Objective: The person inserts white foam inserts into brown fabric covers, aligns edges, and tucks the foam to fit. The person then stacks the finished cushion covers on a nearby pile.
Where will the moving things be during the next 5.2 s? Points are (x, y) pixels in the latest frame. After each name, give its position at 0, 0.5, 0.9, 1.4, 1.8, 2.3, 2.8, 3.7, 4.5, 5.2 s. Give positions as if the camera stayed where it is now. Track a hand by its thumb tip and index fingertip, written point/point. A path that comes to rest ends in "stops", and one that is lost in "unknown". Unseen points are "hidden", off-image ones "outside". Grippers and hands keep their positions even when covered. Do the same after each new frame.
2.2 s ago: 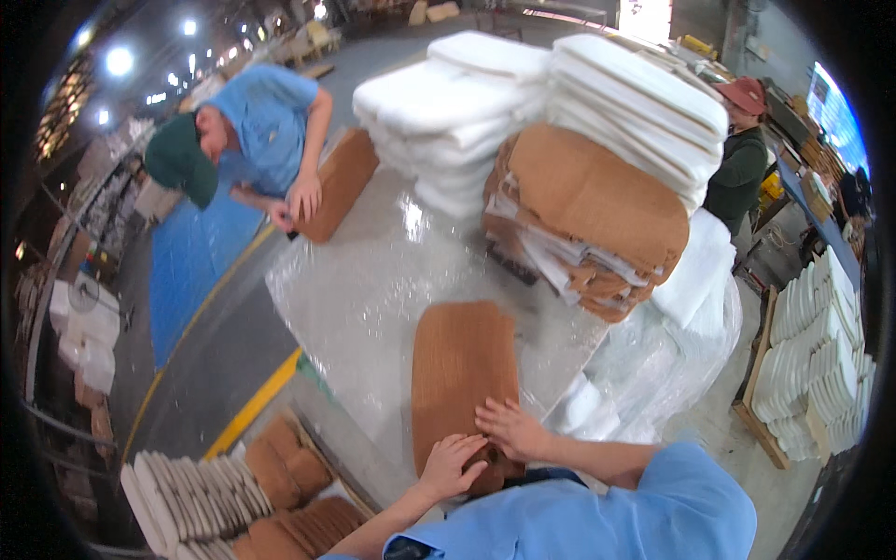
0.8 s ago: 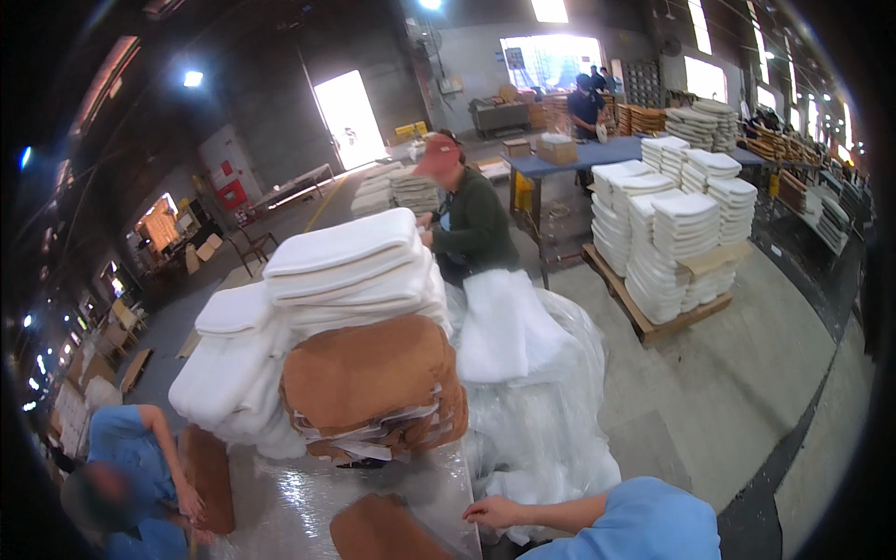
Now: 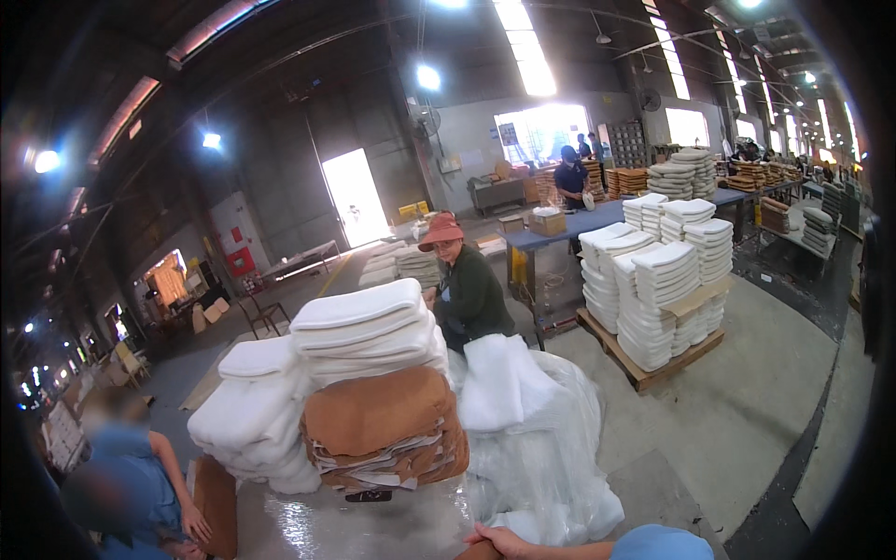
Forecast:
brown covered cushion: (476, 553) outside outside outside outside outside outside outside outside outside
right hand: (472, 523)/(466, 532) (478, 555)/outside outside outside outside outside outside (483, 540)/outside outside (402, 544)/(393, 519)

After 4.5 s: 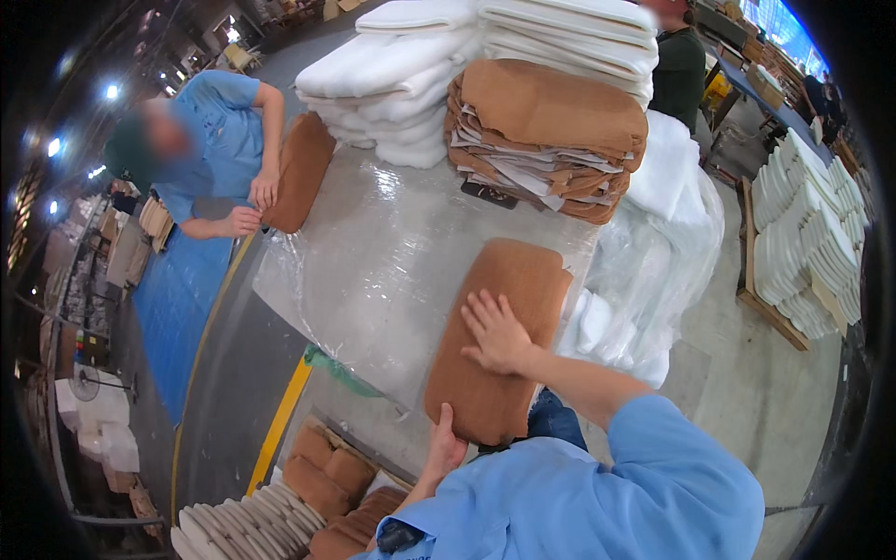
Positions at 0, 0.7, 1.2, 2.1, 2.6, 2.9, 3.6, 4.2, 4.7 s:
brown covered cushion: (497, 340) (496, 334) (482, 334) (483, 321) (481, 332) (478, 348) (409, 475) (364, 450) (313, 461)
left hand: (446, 402)/(451, 389) (451, 394)/(452, 382) (435, 396)/(419, 375) (424, 380)/(407, 361) (434, 390)/(431, 381) (456, 406)/(450, 397) (324, 550)/(290, 545) outside outside
right hand: (464, 347)/(467, 304) (502, 263)/(509, 228) (499, 343)/(496, 316) (583, 234)/(564, 247) (473, 387)/(455, 347) (524, 406)/(496, 392) (483, 459)/(456, 445) (356, 456)/(359, 449) (339, 473)/(354, 460)

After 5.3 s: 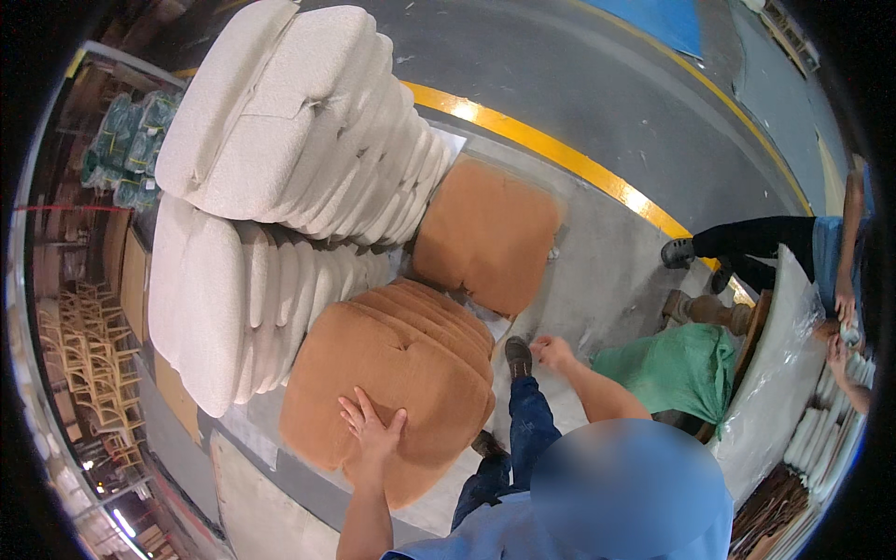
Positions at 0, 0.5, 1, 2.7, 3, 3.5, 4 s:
right hand: (524, 345)/(532, 341) (522, 301)/(537, 297) (506, 318)/(515, 305) outside outside/(600, 557) unknown

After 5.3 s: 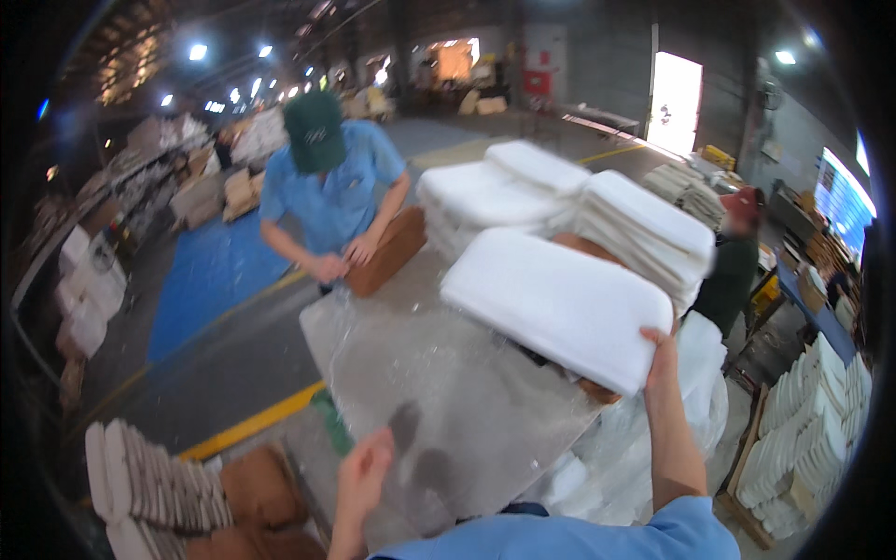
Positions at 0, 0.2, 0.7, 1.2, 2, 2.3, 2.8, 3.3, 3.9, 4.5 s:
white foam insert: (557, 305) (496, 420) (473, 485) (472, 485) (471, 489) (471, 486) (472, 485) (468, 465) stops
left hand: (393, 450)/(392, 431) (370, 421)/(379, 421) (367, 486)/(382, 489) (356, 472)/(376, 483) (341, 466)/(361, 477) (355, 472)/(368, 480) (366, 467)/(379, 470) (344, 459)/(365, 461) (452, 470)/(444, 445) (471, 474)/(466, 451)
right hand: (656, 332)/(651, 318) (584, 420)/(574, 406) (567, 436)/(567, 445) (586, 429)/(575, 444) (587, 430)/(569, 446) (585, 440)/(570, 458) (569, 435)/(557, 449) (594, 419)/(569, 428) (578, 430)/(559, 442) (501, 427)/(505, 408)

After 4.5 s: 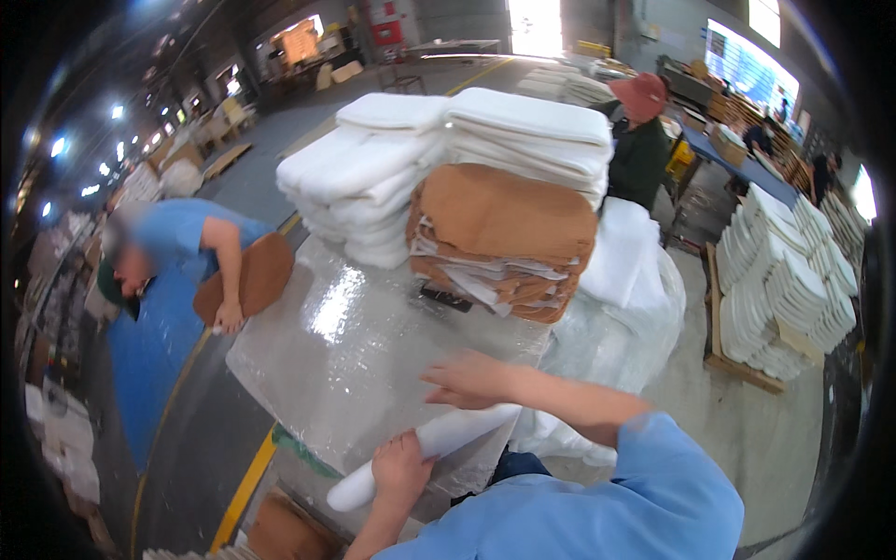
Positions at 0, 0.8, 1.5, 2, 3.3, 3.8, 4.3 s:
white foam insert: (424, 448) (365, 487) (422, 448) (421, 454) (427, 492) stops
brown fabric cover: (505, 214) (505, 214) (508, 216) (493, 200) (343, 362) (322, 388) (396, 383)
left hand: (432, 457)/(414, 438) (432, 461)/(418, 439) (431, 471)/(416, 445) (442, 466)/(428, 445) (302, 374)/(315, 352) (243, 370)/(289, 337) (302, 445)/(332, 389)
right hand: (430, 403)/(426, 381) (56, 275)/(72, 267) (445, 231)/(445, 220) (442, 169)/(444, 170) (334, 334)/(329, 333) (374, 349)/(362, 326) (396, 318)/(394, 311)

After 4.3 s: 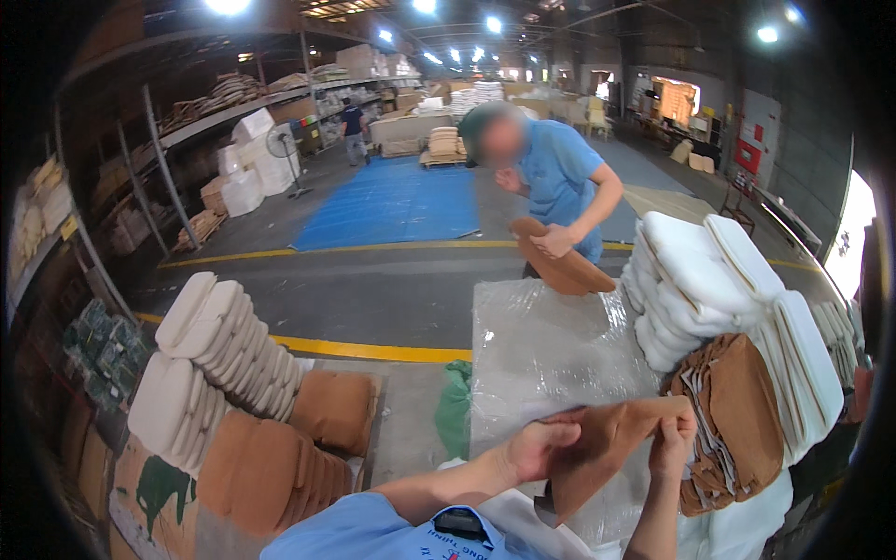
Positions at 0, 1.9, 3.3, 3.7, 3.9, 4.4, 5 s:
brown fabric cover: (605, 445) (563, 505) (507, 492) (511, 495) (518, 491) (524, 498) (511, 513)
left hand: (569, 428)/(613, 415) (471, 499)/(491, 498) (455, 484)/(462, 465) (463, 483)/(474, 472) (469, 475)/(479, 466) (463, 476)/(476, 463) (459, 475)/(473, 467)
right hand: (665, 412)/(665, 406) (487, 489)/(488, 494) (532, 463)/(524, 463) (574, 522)/(582, 500) (593, 493)/(595, 492) (589, 507)/(594, 505) outside

